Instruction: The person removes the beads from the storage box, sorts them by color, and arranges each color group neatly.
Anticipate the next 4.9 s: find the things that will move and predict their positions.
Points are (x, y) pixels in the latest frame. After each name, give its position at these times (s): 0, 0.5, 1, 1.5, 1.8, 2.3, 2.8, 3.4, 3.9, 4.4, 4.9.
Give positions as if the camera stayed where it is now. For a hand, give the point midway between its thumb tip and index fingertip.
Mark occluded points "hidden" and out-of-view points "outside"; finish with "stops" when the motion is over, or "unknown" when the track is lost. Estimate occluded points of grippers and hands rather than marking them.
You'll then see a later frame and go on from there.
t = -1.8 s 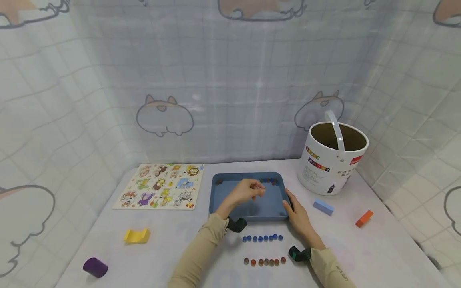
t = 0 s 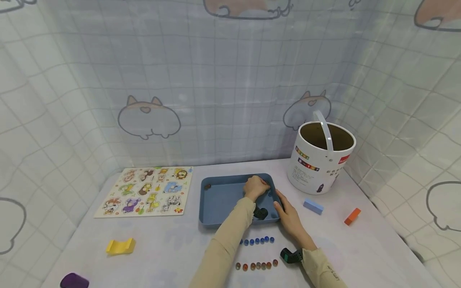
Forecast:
red glass bead: hidden (259, 179) (240, 192) (229, 254) (231, 266) stops
blue glass bead: hidden hidden hidden hidden hidden hidden hidden hidden hidden (260, 196) (229, 223)
left hand: (263, 188) (255, 178) (234, 195) (223, 259) (225, 271) (242, 218) (267, 208) (270, 210) (270, 205) (255, 196) (224, 226)

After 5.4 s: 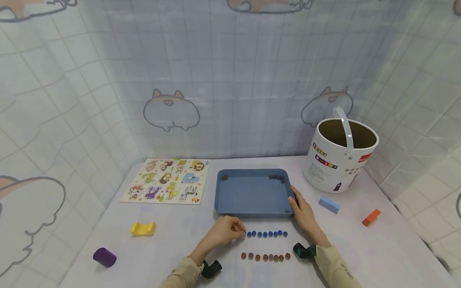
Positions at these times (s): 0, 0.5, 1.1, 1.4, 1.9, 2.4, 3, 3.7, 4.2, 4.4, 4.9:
reddish-grey glass bead: hidden hidden hidden hidden hidden (266, 180) (234, 229) (238, 255) stops
left hand: (238, 237) (243, 223) (274, 180) (275, 179) (280, 186) (261, 179) (228, 232) (232, 261) (239, 205) (253, 185) (274, 179)

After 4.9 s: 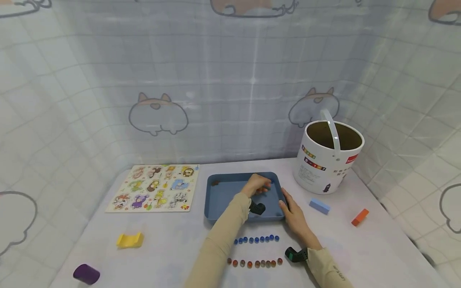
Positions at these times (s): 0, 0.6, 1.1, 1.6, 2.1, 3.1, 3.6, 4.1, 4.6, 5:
blue glass bead: hidden hidden hidden hidden (246, 187) (231, 241) stops
left hand: (264, 182) (264, 183) (267, 185) (268, 187) (242, 189) (225, 247) (228, 219) (264, 191) (273, 201) (272, 202)

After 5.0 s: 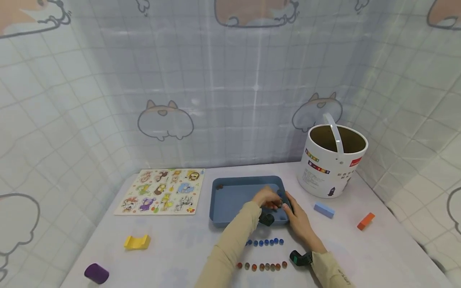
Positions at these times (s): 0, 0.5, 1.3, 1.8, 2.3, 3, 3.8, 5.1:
red glass bead: hidden (270, 192) (239, 211) (224, 258) stops
left hand: (276, 205) (266, 192) (233, 214) (218, 260) (222, 248) (269, 203) (278, 216) (213, 245)

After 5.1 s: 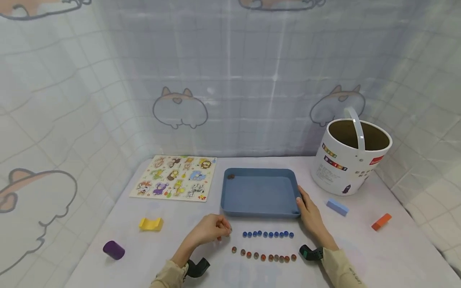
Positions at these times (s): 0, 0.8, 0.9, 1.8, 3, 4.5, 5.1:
reddish-grey glass bead: (230, 231) (225, 247) stops
blue glass bead: hidden hidden hidden hidden (296, 211) (237, 229) (236, 232)
left hand: (225, 234) (220, 251) (220, 246) (281, 202) (289, 214) (231, 232) (232, 223)

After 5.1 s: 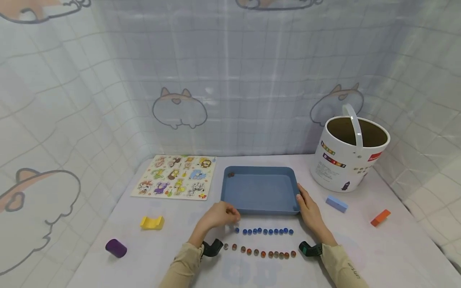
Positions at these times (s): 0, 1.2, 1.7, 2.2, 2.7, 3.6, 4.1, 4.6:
left hand: (233, 221) (234, 182) (225, 176) (241, 172) (242, 166) (284, 182) (286, 182) (278, 169)

